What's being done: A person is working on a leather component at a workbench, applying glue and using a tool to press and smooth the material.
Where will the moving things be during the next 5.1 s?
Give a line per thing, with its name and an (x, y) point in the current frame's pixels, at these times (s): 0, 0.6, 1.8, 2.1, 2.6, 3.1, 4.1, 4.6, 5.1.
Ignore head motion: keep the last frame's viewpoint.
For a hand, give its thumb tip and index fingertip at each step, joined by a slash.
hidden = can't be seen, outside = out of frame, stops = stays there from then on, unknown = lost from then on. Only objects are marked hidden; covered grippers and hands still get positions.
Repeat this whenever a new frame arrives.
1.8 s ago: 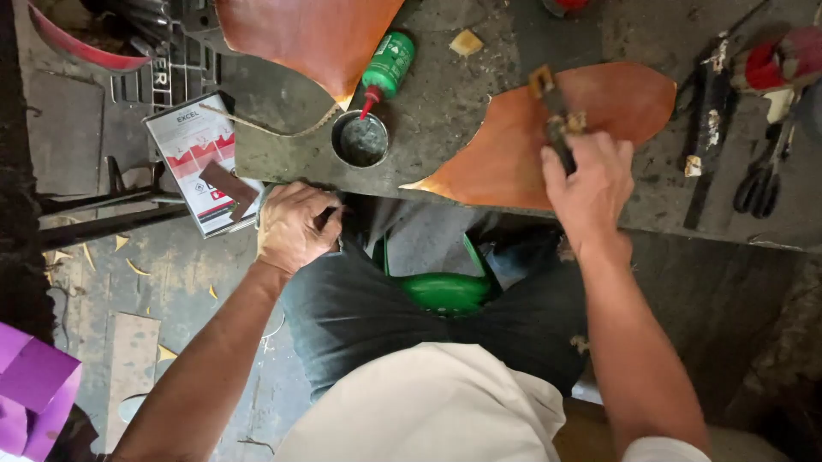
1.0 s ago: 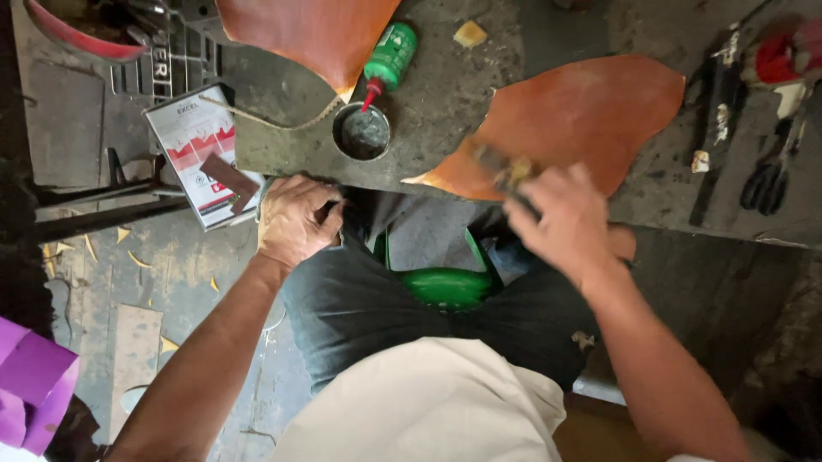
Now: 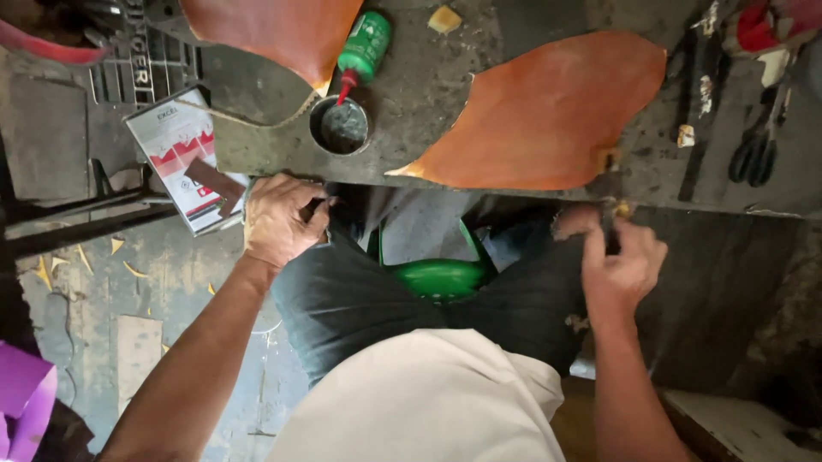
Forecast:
black-handled sponge applicator tool: (609, 203) (531, 222) (456, 208) (610, 151) (529, 144) (541, 128) (627, 80) (605, 97) (495, 160)
right hand: (596, 229)/(614, 230) (525, 250)/(539, 246) (455, 233)/(469, 227) (591, 176)/(612, 177) (521, 172)/(541, 167) (540, 160)/(548, 154) (612, 107)/(635, 105) (590, 119)/(612, 117) (502, 184)/(516, 176)

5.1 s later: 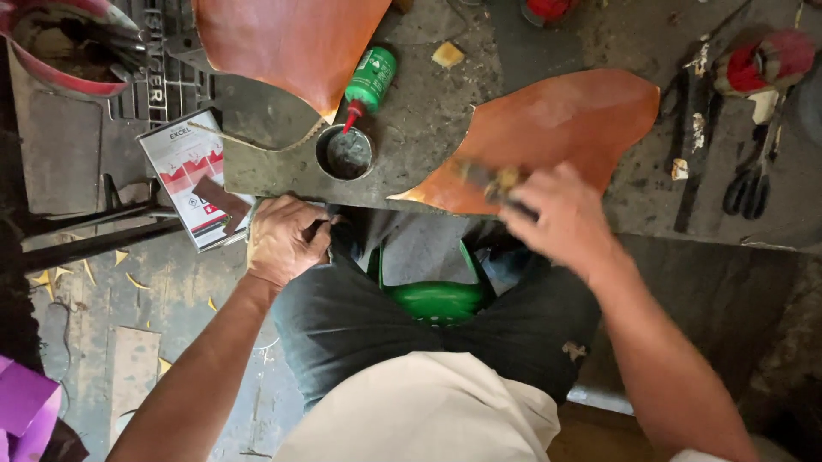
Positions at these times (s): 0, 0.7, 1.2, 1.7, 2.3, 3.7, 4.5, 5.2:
black-handled sponge applicator tool: (495, 189) (527, 130) (488, 195) (465, 229) (492, 236) (647, 126) (516, 171) (606, 214)
right hand: (501, 211)/(514, 204) (527, 163)/(546, 150) (495, 217)/(511, 209) (481, 255)/(490, 245) (506, 258)/(516, 249) (633, 151)/(654, 152) (512, 200)/(531, 196) (616, 243)/(624, 230)

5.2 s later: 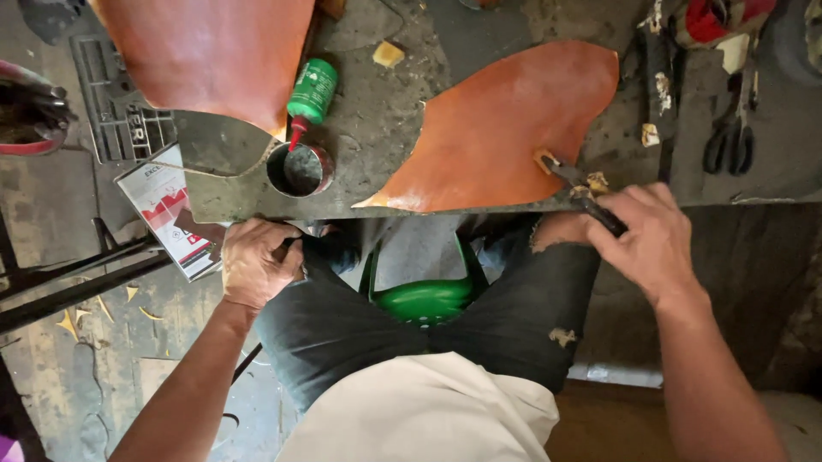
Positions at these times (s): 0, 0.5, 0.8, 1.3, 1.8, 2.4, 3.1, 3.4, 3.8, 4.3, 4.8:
black-handled sponge applicator tool: (579, 191) (607, 168) (630, 124) (591, 205) (601, 173) (571, 231) (503, 231) (494, 214) (433, 237) (470, 209) (486, 184)
right hand: (593, 221)/(600, 206) (609, 197)/(621, 183) (622, 157)/(646, 142) (583, 232)/(601, 227) (591, 200)/(610, 197) (559, 252)/(575, 256) (496, 257)/(510, 258) (490, 243)/(502, 242) (434, 263)/(446, 253) (464, 229)/(479, 229) (479, 210)/(494, 207)

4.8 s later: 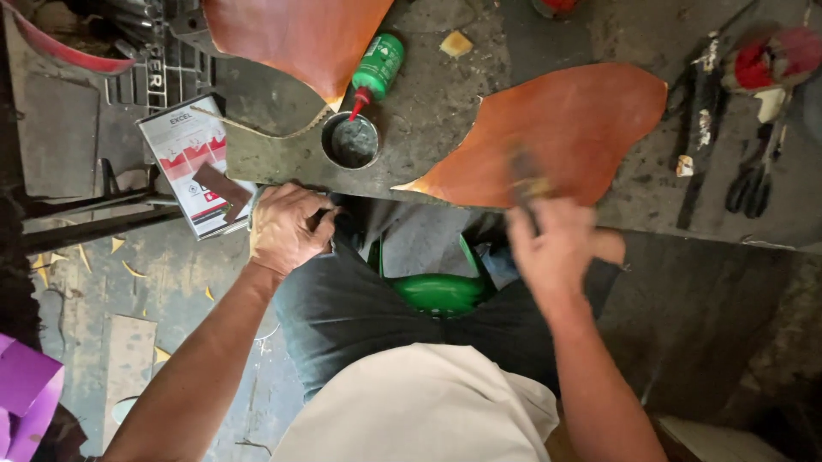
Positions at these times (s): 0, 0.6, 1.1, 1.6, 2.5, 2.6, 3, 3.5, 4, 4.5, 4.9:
black-handled sponge applicator tool: (525, 187) (471, 216) (473, 238) (521, 207) (646, 112) (590, 120) (647, 126) (645, 175) (590, 231) (616, 168) (500, 194)
right hand: (514, 212)/(529, 211) (475, 240)/(488, 226) (478, 261)/(489, 254) (511, 233)/(529, 227) (627, 135)/(648, 137) (572, 146)/(592, 145) (639, 144)/(655, 137) (637, 199)/(656, 193) (579, 253)/(592, 251) (602, 192)/(621, 197) (501, 218)/(516, 206)

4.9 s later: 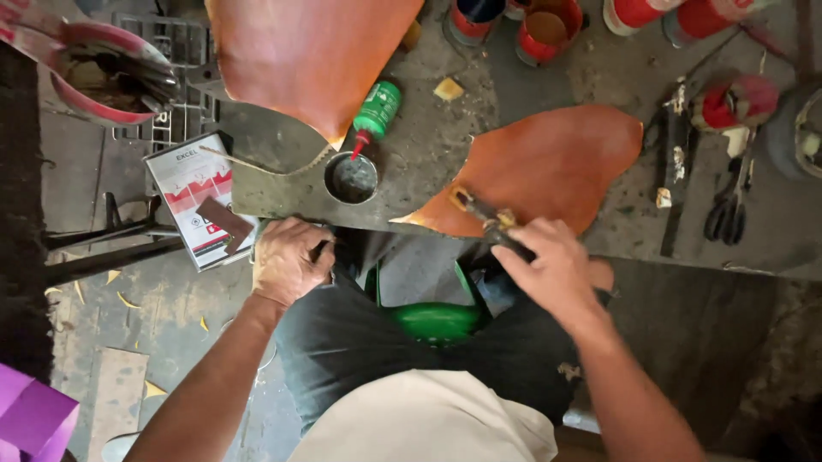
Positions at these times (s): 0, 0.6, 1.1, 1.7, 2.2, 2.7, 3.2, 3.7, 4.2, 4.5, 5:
black-handled sponge applicator tool: (493, 226) (582, 21) (583, 21) (580, 145) (525, 209) (605, 179) (520, 212) (516, 196) (538, 166) (497, 185) (603, 156)
right hand: (494, 249)/(509, 237) (596, 33)/outside (590, 35)/outside (592, 179)/(594, 181) (521, 235)/(533, 226) (594, 201)/(610, 200) (515, 235)/(529, 230) (513, 222)/(530, 213) (531, 194)/(545, 195) (492, 210)/(509, 202) (588, 177)/(606, 176)

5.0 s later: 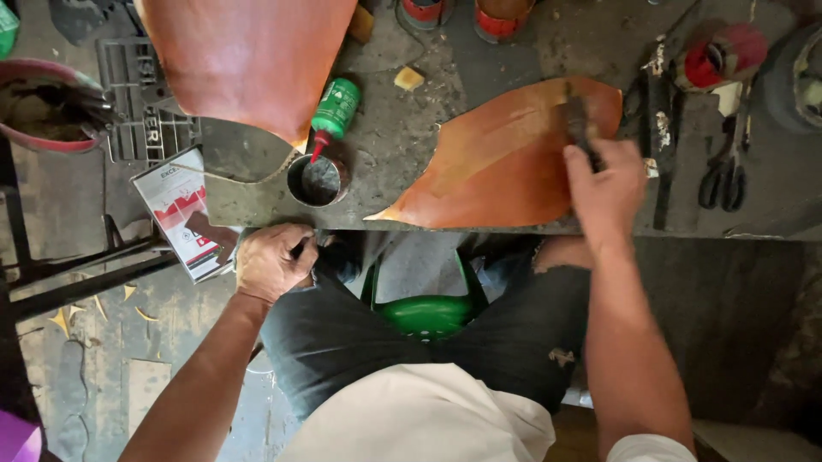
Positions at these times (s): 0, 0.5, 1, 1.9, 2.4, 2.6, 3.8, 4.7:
black-handled sponge applicator tool: (581, 130) (505, 169) (559, 126) (634, 131) (636, 156) (626, 173) (549, 174) (466, 221)
right hand: (567, 153)/(586, 150) (502, 198)/(520, 187) (551, 148)/(569, 147) (621, 159)/(645, 148) (623, 188)/(647, 172) (611, 194)/(632, 184) (543, 199)/(559, 195) (466, 248)/(478, 242)

